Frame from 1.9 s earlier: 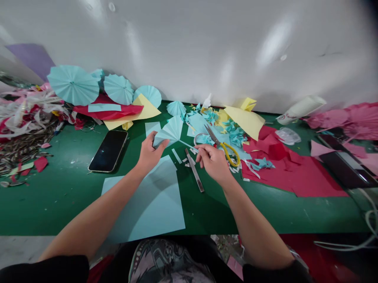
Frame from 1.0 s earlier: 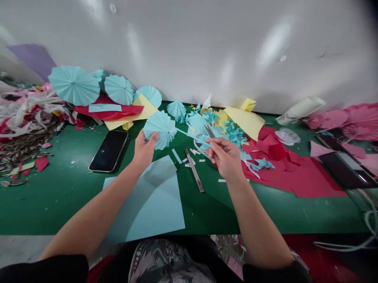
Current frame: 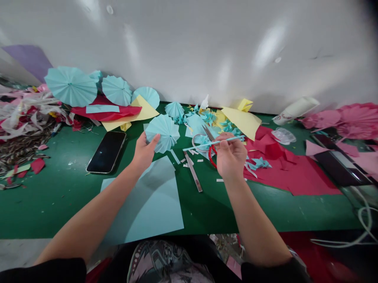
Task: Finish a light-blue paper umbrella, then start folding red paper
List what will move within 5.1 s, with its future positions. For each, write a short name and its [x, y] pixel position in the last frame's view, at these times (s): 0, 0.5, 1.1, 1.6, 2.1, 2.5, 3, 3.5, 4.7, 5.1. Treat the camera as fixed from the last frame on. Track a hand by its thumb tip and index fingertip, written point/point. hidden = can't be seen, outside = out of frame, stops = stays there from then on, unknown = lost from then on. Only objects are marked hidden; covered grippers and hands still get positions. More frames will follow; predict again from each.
light-blue pleated paper umbrella canopy: [162, 133] [172, 137] [184, 147] [188, 146] [189, 146] [180, 144] [176, 137] [190, 149] [185, 148] [186, 143]
thin light-blue paper stick: [213, 143] [187, 149] [190, 156] [189, 161] [189, 163] [198, 165] [194, 154] [175, 139] [173, 133] [183, 148]
left hand: [160, 134]/[158, 131] [168, 142]/[166, 138] [179, 155]/[177, 156] [179, 158]/[176, 158] [179, 156]/[176, 156] [176, 151]/[173, 148] [172, 146]/[167, 147] [185, 160]/[181, 158] [174, 159]/[179, 164] [173, 167]/[175, 167]
right hand: [222, 139]/[220, 142] [196, 152]/[188, 145] [187, 155]/[190, 155] [187, 154]/[192, 159] [188, 152]/[193, 159] [196, 146]/[190, 152] [207, 150]/[199, 157] [208, 151]/[201, 160] [196, 148]/[197, 148] [199, 147]/[201, 146]

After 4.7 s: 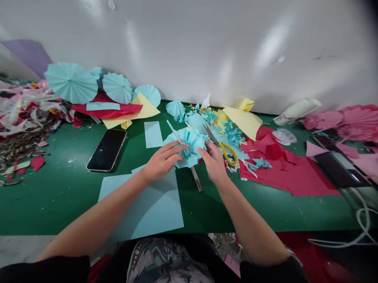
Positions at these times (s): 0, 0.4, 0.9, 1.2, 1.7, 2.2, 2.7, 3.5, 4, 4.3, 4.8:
light-blue pleated paper umbrella canopy: [186, 147] [187, 142] [182, 139] [178, 139] stops
thin light-blue paper stick: [174, 131] [184, 147] hidden hidden hidden hidden hidden hidden hidden hidden hidden
thin white tape roll: [202, 142] [202, 142] [202, 142] [202, 142] [202, 142] [202, 142] [202, 142] [202, 142] [202, 142] [202, 142] [216, 132]
small light-blue paper strip: [177, 158] [177, 158] [177, 158] [177, 158] [177, 158] [177, 158] [179, 159] [183, 161] [181, 167] [174, 163] [171, 165]
large light-blue paper sheet: [145, 200] [145, 200] [145, 200] [145, 200] [145, 200] [145, 200] [143, 200] [139, 189] stops
left hand: [175, 157]/[180, 163] [173, 166]/[176, 166] [164, 148]/[166, 149] [160, 144]/[161, 146] [166, 169]/[160, 162] [169, 171]/[167, 160] [174, 183]/[170, 163] [177, 165]/[179, 170] [180, 168]/[179, 175] [175, 164]/[180, 168] [177, 161]/[166, 172]
right hand: [197, 147]/[198, 147] [200, 146]/[202, 145] [198, 147]/[198, 142] [198, 146]/[201, 137] [199, 147]/[201, 139] [182, 163]/[183, 161] [180, 159]/[181, 164] [188, 162]/[187, 164] [185, 167]/[183, 168] [202, 150]/[198, 149] [221, 134]/[218, 136]

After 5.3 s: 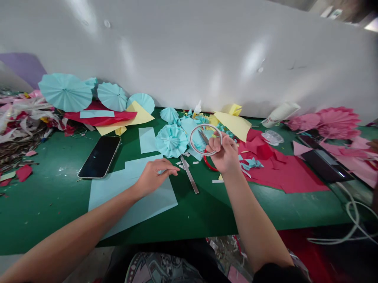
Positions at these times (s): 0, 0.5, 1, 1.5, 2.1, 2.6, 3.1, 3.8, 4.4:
thin white tape roll: [206, 140] [178, 165] [178, 165] [178, 164] [165, 161] [167, 163] [167, 162] [172, 163] [175, 169]
small light-blue paper strip: [161, 171] [162, 174] [163, 176] [164, 179] [168, 180] [168, 179] [168, 177] [165, 177] [174, 165]
left hand: [176, 168]/[180, 172] [179, 181]/[181, 182] [180, 182]/[184, 180] [179, 177]/[181, 179] [178, 175]/[178, 177] [178, 174]/[179, 176] [178, 173]/[180, 178] [179, 179]/[180, 183] [177, 172]/[180, 174]
right hand: [227, 134]/[215, 135] [187, 171]/[180, 157] [184, 172]/[181, 164] [183, 160]/[177, 158] [177, 166]/[171, 163] [179, 166]/[173, 164] [178, 167]/[176, 172] [181, 169]/[177, 174] [182, 164]/[179, 154]

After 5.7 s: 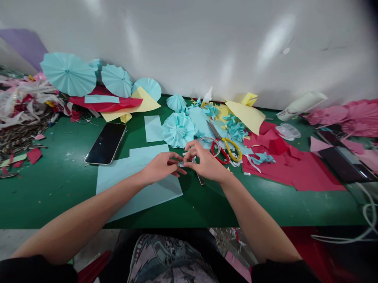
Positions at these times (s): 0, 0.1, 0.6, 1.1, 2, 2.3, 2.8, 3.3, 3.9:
thin white tape roll: [209, 147] [209, 147] [209, 147] [209, 147] [209, 147] [206, 146] [204, 145] [187, 154] [191, 154]
small light-blue paper strip: [181, 164] [181, 165] [182, 167] [182, 168] [181, 158] [182, 156] [188, 162] [176, 146] [174, 144]
left hand: [181, 167]/[184, 162] [181, 167]/[184, 159] [181, 172]/[184, 159] [182, 173]/[186, 158] [180, 158]/[179, 156] [182, 158]/[179, 160] [184, 161]/[184, 163] [176, 150]/[175, 154] [174, 153]/[173, 158]
right hand: [187, 164]/[185, 151] [187, 162]/[185, 151] [189, 162]/[184, 156] [185, 166]/[183, 157] [194, 148]/[194, 149] [203, 153]/[203, 155] [216, 132]/[210, 138] [204, 150]/[194, 138] [199, 147]/[196, 146]

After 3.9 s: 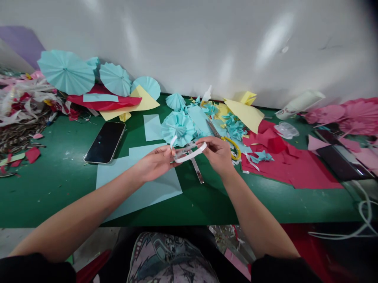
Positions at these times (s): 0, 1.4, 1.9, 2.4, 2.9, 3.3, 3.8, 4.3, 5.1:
thin white tape roll: [190, 153] [179, 147] [186, 140] [188, 140] [193, 150] [189, 154] [174, 150] stops
small light-blue paper strip: [173, 142] [159, 146] [160, 152] [161, 158] [162, 166] [191, 169] [191, 164] [190, 163] [188, 161]
left hand: [173, 151]/[172, 156] [161, 136]/[159, 143] [171, 145]/[168, 150] [171, 149]/[168, 156] [182, 167]/[184, 170] [188, 170]/[188, 173] [186, 166]/[181, 172] [184, 164]/[180, 170] [184, 163]/[181, 168]
right hand: [198, 146]/[195, 145] [184, 165]/[190, 133] [199, 143]/[199, 135] [190, 150]/[195, 136] [205, 138]/[196, 136] [196, 144]/[187, 139] [187, 152]/[182, 149] stops

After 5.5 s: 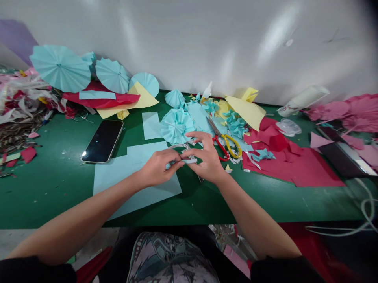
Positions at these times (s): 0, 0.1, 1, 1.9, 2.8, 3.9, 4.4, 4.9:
thin white tape roll: [178, 152] [178, 152] [182, 154] [202, 146] [207, 151] stops
small light-blue paper strip: [188, 161] [188, 161] [189, 164] [177, 144] [167, 148] [169, 151] stops
left hand: [183, 162]/[180, 167] [183, 162]/[179, 168] [186, 167]/[182, 175] [174, 148]/[178, 155] [178, 152]/[174, 154] [177, 150]/[173, 154] [177, 151]/[173, 155] [179, 152]/[174, 158]
right hand: [184, 156]/[182, 159] [183, 158]/[182, 160] [188, 160]/[185, 166] [201, 147]/[201, 130] [182, 155]/[183, 138] [181, 156]/[190, 143] [181, 155]/[190, 144] [179, 157]/[185, 151]

